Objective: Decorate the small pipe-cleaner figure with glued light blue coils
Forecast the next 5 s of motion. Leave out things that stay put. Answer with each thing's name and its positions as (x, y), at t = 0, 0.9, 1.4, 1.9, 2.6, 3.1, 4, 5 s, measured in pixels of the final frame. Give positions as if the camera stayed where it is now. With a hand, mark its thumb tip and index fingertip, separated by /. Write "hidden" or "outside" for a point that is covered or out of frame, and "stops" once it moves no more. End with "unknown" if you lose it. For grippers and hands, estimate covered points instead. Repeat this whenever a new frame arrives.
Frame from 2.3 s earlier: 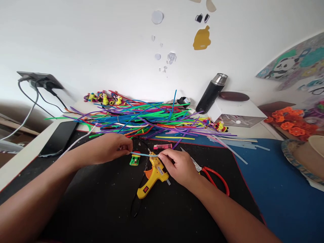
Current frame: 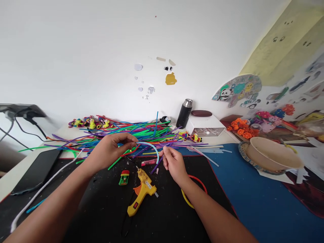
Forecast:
light blue pipe cleaner: (152, 146) (151, 150) (150, 153) stops
left hand: (138, 143)/(137, 145) (141, 150)/(143, 150) (143, 152)/(144, 152) (144, 151)/(143, 153) (145, 149)/(143, 153) (145, 151)/(143, 149) (145, 152)/(145, 151) (146, 153)/(144, 155)
right hand: (164, 145)/(160, 156) (152, 149)/(151, 156) (151, 150)/(150, 157) (150, 152)/(150, 158) stops

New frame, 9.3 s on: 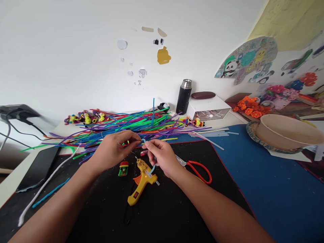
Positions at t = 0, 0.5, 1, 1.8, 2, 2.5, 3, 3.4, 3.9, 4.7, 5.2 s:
left hand: (141, 142)/(140, 142) (140, 142)/(139, 143) (138, 142)/(141, 142) (140, 148)/(141, 147) (140, 145)/(139, 147) (142, 145)/(137, 151) (143, 144)/(140, 151) (144, 145)/(140, 150) (143, 144)/(138, 149) stops

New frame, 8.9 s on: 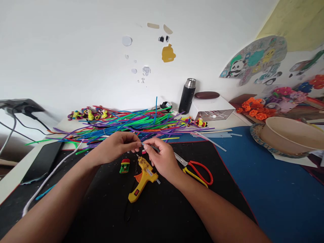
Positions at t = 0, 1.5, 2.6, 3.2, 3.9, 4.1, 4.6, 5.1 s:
left hand: (146, 144)/(139, 150) (142, 144)/(139, 149) (141, 142)/(143, 138) (140, 141)/(142, 141) (142, 146)/(142, 143) (141, 143)/(139, 147) (142, 148)/(140, 150) (142, 147)/(139, 150)

